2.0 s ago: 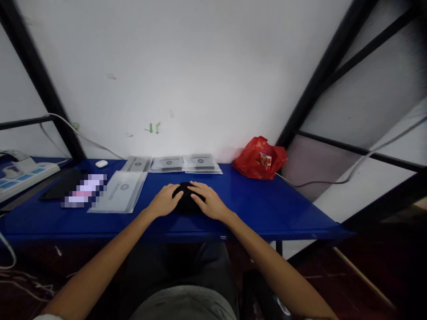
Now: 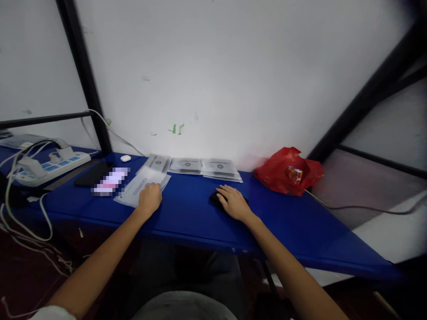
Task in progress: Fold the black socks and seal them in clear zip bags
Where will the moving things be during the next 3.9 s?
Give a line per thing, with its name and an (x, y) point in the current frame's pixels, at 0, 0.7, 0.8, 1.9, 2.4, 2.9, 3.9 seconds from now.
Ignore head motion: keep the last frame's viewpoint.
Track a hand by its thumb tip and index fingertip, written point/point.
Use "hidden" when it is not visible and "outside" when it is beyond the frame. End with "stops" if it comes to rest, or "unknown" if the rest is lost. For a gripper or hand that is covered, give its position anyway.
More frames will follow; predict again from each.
folded black socks: (227, 201) (255, 208) (255, 208) (249, 205) (246, 206) (243, 203) (241, 205)
empty clear zip bag: (143, 187) (201, 193) (199, 194) (199, 192) (201, 191) (204, 191) (201, 188)
left hand: (159, 189)/(159, 192) (199, 195)/(202, 198) (195, 195)/(198, 198) (180, 195)/(185, 193) (183, 195)/(187, 193) (186, 193)/(189, 193) (183, 189)/(185, 192)
right hand: (218, 195)/(216, 189) (213, 210)/(203, 201) (213, 209)/(204, 200) (245, 209)/(248, 207) (251, 218)/(243, 199) (249, 212)/(246, 194) (256, 215)/(238, 195)

